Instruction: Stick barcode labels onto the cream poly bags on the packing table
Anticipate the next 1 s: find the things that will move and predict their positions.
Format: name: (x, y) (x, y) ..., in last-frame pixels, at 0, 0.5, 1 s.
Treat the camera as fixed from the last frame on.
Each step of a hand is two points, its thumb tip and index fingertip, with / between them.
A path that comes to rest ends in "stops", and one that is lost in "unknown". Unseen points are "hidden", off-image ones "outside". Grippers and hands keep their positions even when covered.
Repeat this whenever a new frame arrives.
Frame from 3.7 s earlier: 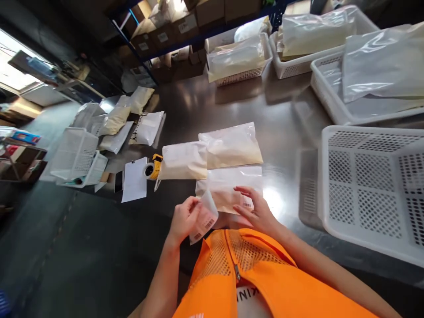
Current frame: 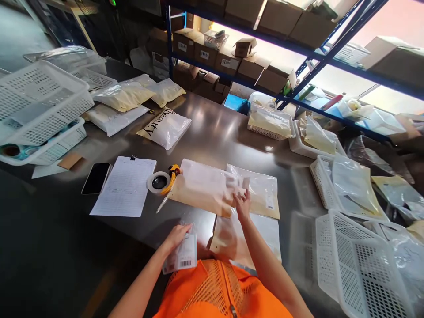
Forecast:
strip of barcode labels: (182, 252) (211, 231) (211, 232)
left hand: (193, 224)/(187, 236) (214, 208)/(210, 216) (214, 213)/(210, 219)
right hand: (233, 192)/(244, 188) (232, 187)/(252, 183) (236, 189)/(237, 193)

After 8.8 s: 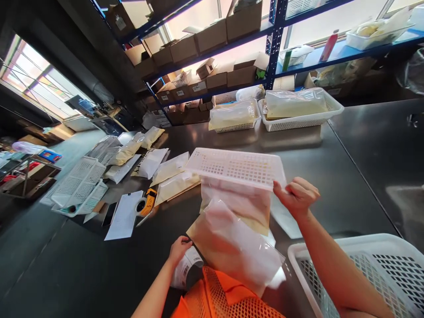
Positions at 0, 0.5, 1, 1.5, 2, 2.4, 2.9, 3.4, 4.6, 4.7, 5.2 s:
strip of barcode labels: (186, 268) (186, 266) (190, 254) (171, 267) (148, 274) (151, 279) (171, 287) (163, 289) (169, 276) (174, 277) (185, 271)
white perforated plastic basket: (235, 170) (325, 144) (343, 159) stops
cream poly bag: (233, 247) (233, 246) (233, 246) (214, 241) (169, 221) stops
barcode label: hidden hidden hidden hidden hidden hidden (203, 277) (233, 260) (182, 230) stops
left hand: (191, 241)/(189, 241) (189, 239)/(185, 233) (199, 229)/(197, 229) (177, 241)/(176, 244) (152, 247)/(160, 242) (158, 262)/(166, 254) (169, 273)/(162, 278) (162, 275)/(154, 281) (169, 263)/(168, 264) (177, 266)/(180, 256) (184, 263)/(176, 266)
right hand: (274, 181)/(289, 198) (376, 157)/(380, 170) (316, 204)/(339, 200) (236, 251)/(242, 237) (152, 270)/(163, 250) (153, 268)/(165, 258) (201, 269)/(211, 274) (230, 256)/(238, 259) (173, 275)/(176, 264) (180, 273)/(182, 261) (231, 234)/(234, 238)

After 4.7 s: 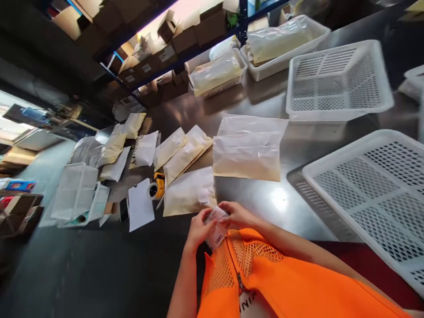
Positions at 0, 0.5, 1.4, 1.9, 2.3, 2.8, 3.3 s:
strip of barcode labels: (216, 228) (222, 222) (218, 222) (215, 215) (217, 214) (225, 217) (228, 221)
cream poly bag: (246, 156) (246, 156) (237, 161) (227, 168) (231, 167) stops
cream poly bag: (252, 127) (252, 127) (252, 127) (252, 127) (258, 144) (276, 149) (276, 149)
barcode label: hidden (263, 183) (256, 167) (238, 178) stops
left hand: (216, 219)/(214, 212) (220, 216)/(213, 221) (215, 218)/(211, 221) (212, 212)/(210, 214) (216, 210)/(212, 213) (227, 212)/(226, 206) unknown
right hand: (220, 223)/(218, 215) (254, 182)/(257, 184) (249, 173)/(266, 162) (252, 174)/(257, 164) (281, 166)/(282, 162) (235, 203)/(232, 196) (242, 203)/(247, 205)

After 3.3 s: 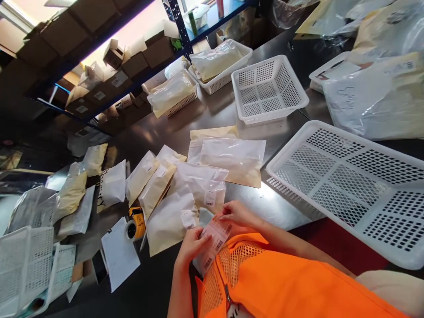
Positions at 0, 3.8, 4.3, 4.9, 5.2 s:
strip of barcode labels: (212, 242) (193, 257) (177, 277) (208, 254) (191, 261)
cream poly bag: (213, 134) (220, 204) (193, 218) stops
right hand: (221, 216)/(226, 217) (199, 167)/(188, 168) (175, 264)/(174, 249) (220, 228)/(229, 230) (244, 215)/(254, 216)

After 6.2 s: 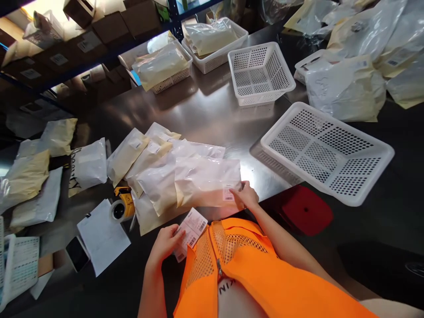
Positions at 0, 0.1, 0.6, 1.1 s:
barcode label: (228, 194) (229, 194) (230, 183) (227, 185)
left hand: (185, 229)/(179, 238) (185, 229)/(180, 239) (188, 231)/(184, 240) (189, 235)/(187, 244)
right hand: (232, 188)/(242, 184) (236, 186)/(244, 184) (223, 189)/(230, 174) (228, 174)/(228, 173)

